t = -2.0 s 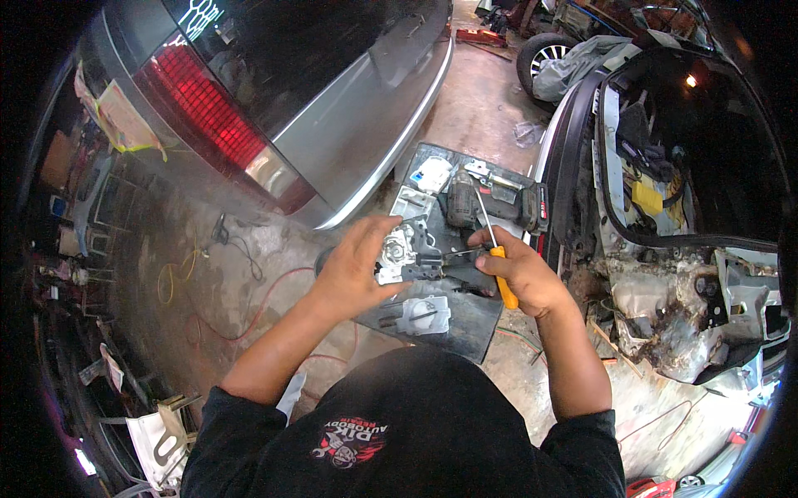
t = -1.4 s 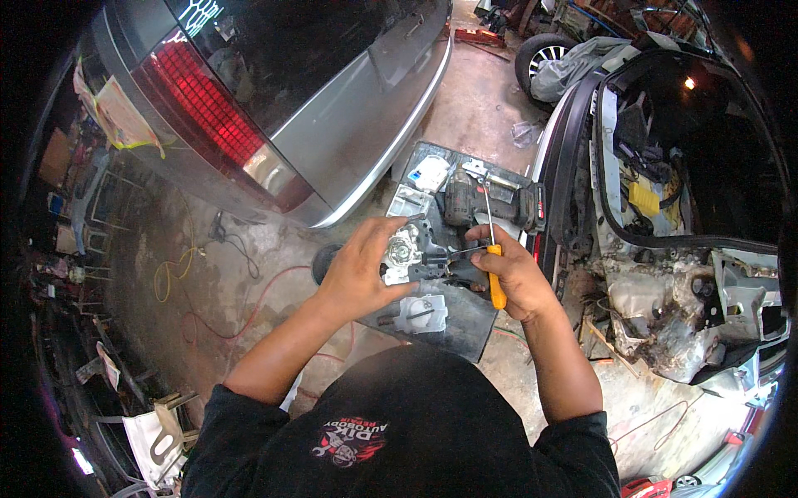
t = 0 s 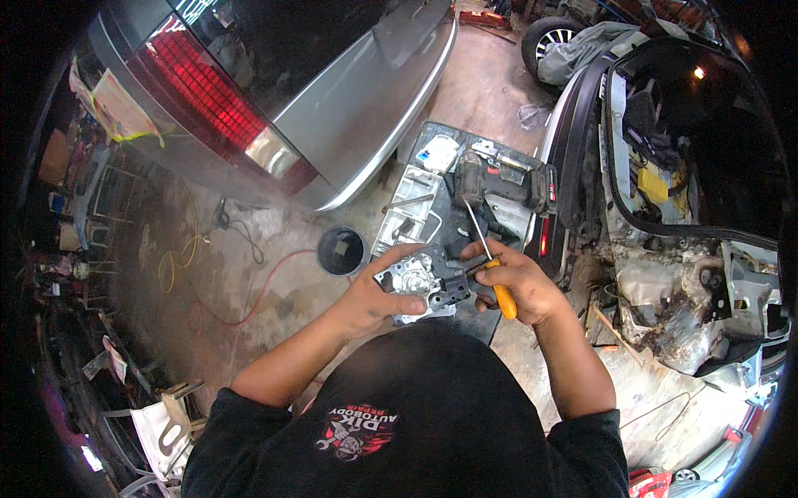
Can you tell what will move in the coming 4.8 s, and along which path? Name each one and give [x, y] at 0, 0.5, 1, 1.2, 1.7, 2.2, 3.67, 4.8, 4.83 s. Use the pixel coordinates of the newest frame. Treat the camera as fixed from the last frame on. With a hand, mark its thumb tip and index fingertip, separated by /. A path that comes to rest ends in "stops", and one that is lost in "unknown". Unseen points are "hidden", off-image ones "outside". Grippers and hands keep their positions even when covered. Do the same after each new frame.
metal seat belt retractor with black webbing: [419, 281] [419, 277] [420, 277] [414, 275] [357, 206] [372, 268] [378, 313] [373, 321] [373, 321]
yellow-handled screwdriver: [493, 265] [488, 263] [500, 267] [513, 265] [528, 224] [465, 249] [478, 292] [496, 294] [496, 294]
left hand: [422, 304]/[427, 249] [420, 306]/[414, 233] [420, 312]/[416, 238] [419, 309]/[409, 235] [353, 213]/[361, 180] [357, 256]/[380, 249] [364, 335]/[382, 276] [363, 349]/[374, 285] [363, 349]/[374, 285]
right hand: [476, 278]/[464, 256] [473, 276]/[465, 257] [481, 281]/[476, 263] [492, 275]/[486, 256] [502, 236]/[495, 210] [448, 262]/[452, 236] [466, 295]/[471, 288] [488, 295]/[489, 292] [488, 295]/[490, 292]

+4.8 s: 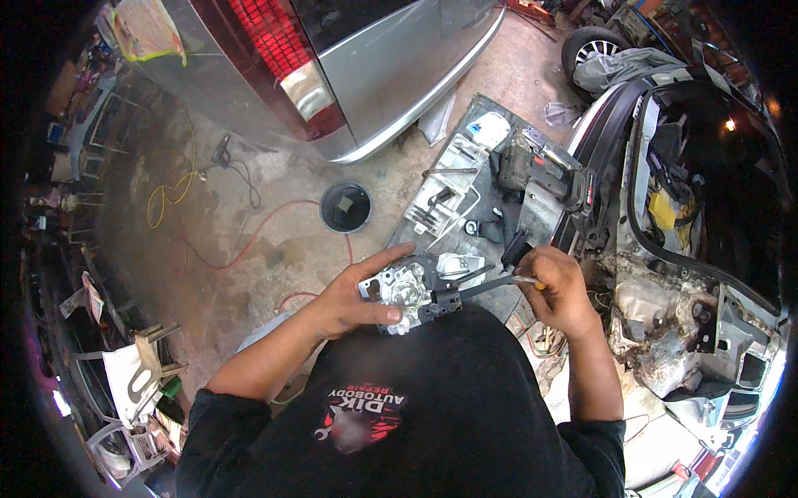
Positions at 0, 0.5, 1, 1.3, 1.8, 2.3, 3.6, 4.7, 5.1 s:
metal seat belt retractor with black webbing: [409, 290] [415, 297] [417, 285] [427, 278] [432, 280] [429, 286] [428, 288] [422, 284] [422, 284]
yellow-handled screwdriver: [535, 283] [523, 296] [510, 295] [517, 295] [522, 306] [520, 311] [518, 314] [535, 316] [534, 315]
left hand: [401, 321]/[410, 251] [401, 338]/[417, 253] [414, 339]/[423, 251] [424, 327]/[421, 239] [411, 323]/[415, 294] [412, 330]/[417, 304] [425, 342]/[410, 256] [422, 320]/[410, 247] [423, 319]/[410, 249]
right hand: [525, 282]/[531, 279] [516, 297]/[520, 290] [479, 300]/[494, 270] [486, 299]/[487, 289] [491, 302]/[491, 297] [492, 307]/[490, 298] [490, 310]/[489, 303] [517, 314]/[520, 302] [517, 311]/[521, 301]

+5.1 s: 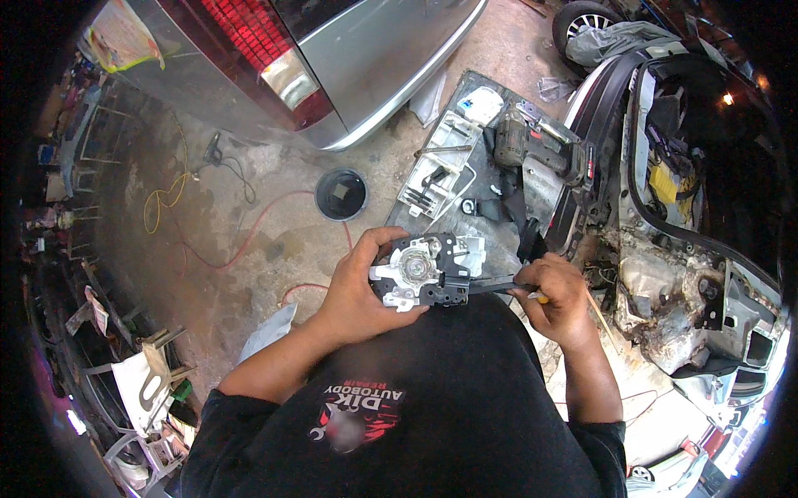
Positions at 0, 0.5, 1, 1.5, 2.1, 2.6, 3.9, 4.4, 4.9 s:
yellow-handled screwdriver: [539, 296] [542, 298] [542, 303] [539, 306] [537, 307] [542, 305] [540, 305] [535, 308] [523, 314]
right hand: [521, 293]/[524, 283] [515, 294]/[526, 286] [517, 302]/[528, 293] [513, 304]/[528, 297] [512, 306]/[525, 296] [521, 305]/[528, 295] [516, 304]/[528, 296] [512, 308]/[526, 300] [509, 312]/[518, 301]

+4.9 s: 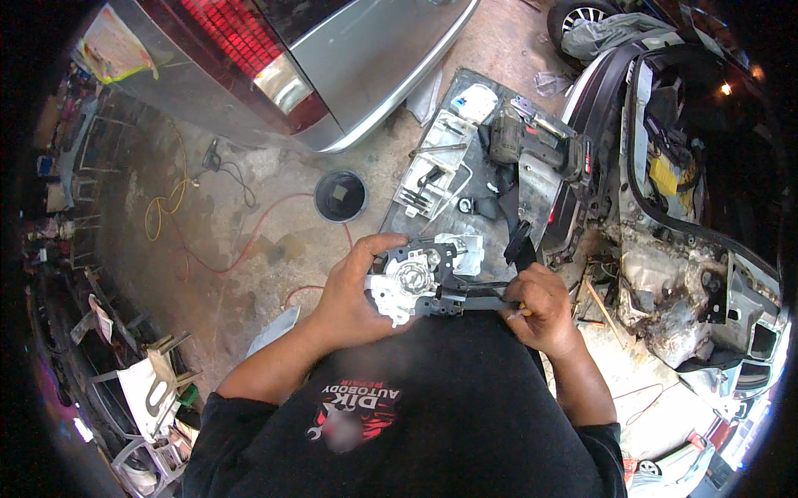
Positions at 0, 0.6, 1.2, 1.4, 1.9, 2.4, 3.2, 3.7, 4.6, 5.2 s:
metal seat belt retractor with black webbing: [413, 279] [411, 273] [410, 282] [411, 285] [413, 290] [414, 290] [411, 292] [409, 297] [409, 291] [409, 288]
yellow-handled screwdriver: [521, 312] [525, 320] [542, 311] [539, 313] [538, 315] [528, 309] [517, 302] [516, 306] [661, 238] [617, 258]
left hand: [410, 312]/[397, 242] [405, 300]/[396, 233] [405, 316]/[397, 243] [402, 319]/[395, 244] [404, 321]/[398, 249] [404, 322]/[401, 245] [409, 284]/[408, 263] [405, 280]/[401, 270] [401, 279]/[404, 267] [400, 278]/[410, 258]
right hand: [508, 311]/[516, 300] [517, 313]/[523, 303] [517, 308]/[527, 300] [515, 310]/[524, 301] [513, 314]/[524, 304] [507, 312]/[500, 288] [493, 304]/[487, 292] [501, 306]/[490, 287] [647, 212]/[646, 202] [588, 249]/[586, 238]

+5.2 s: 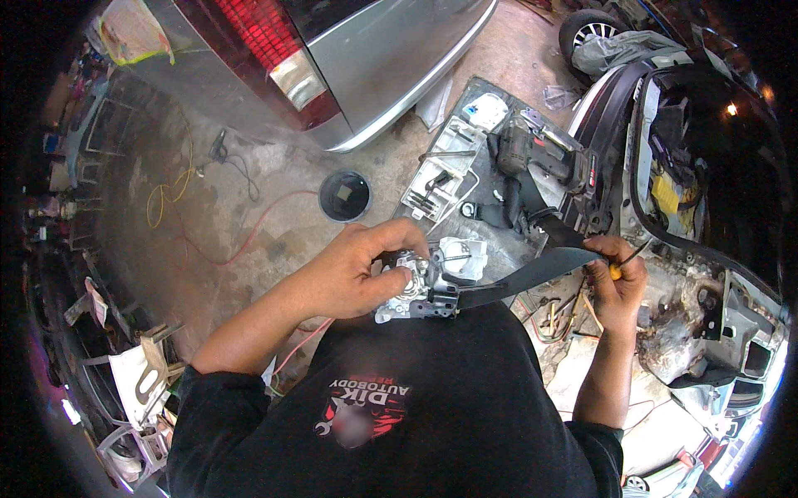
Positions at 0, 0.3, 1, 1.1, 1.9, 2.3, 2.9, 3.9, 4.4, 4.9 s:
yellow-handled screwdriver: [617, 269] [642, 265] [647, 258] [648, 258] [598, 278] [551, 287] [501, 199] [528, 221] [521, 226] [497, 258]
left hand: [407, 276]/[418, 257] [404, 274]/[415, 257] [396, 275]/[414, 255] [397, 275]/[412, 257] [397, 282]/[407, 260] [396, 282]/[411, 252] [398, 287]/[410, 249] [415, 283]/[428, 247] [410, 300]/[427, 244] [412, 304]/[429, 252]
right hand: [589, 259]/[588, 248] [621, 248]/[621, 239] [627, 240]/[627, 233] [625, 243]/[625, 234] [568, 275]/[571, 265] [529, 290]/[526, 276] [501, 207]/[502, 196] [487, 231]/[473, 211] [479, 243]/[474, 228] [469, 265]/[459, 254]

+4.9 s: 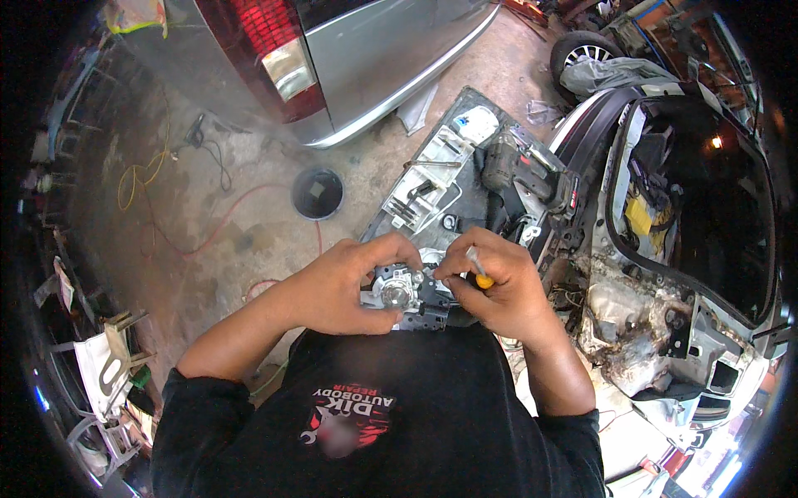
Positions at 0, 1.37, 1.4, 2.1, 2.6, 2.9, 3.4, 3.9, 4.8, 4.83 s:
yellow-handled screwdriver: [483, 276] [480, 295] [480, 294] [472, 293] [469, 284] [472, 287] [469, 273] [466, 270] [465, 303] [465, 302]
right hand: [453, 282]/[446, 270] [446, 300]/[438, 279] [447, 299]/[438, 278] [453, 293]/[439, 275] [449, 290]/[435, 273] [445, 293]/[443, 271] [443, 292]/[447, 271] [446, 293]/[446, 275] [447, 306]/[461, 297] [447, 305]/[461, 297]

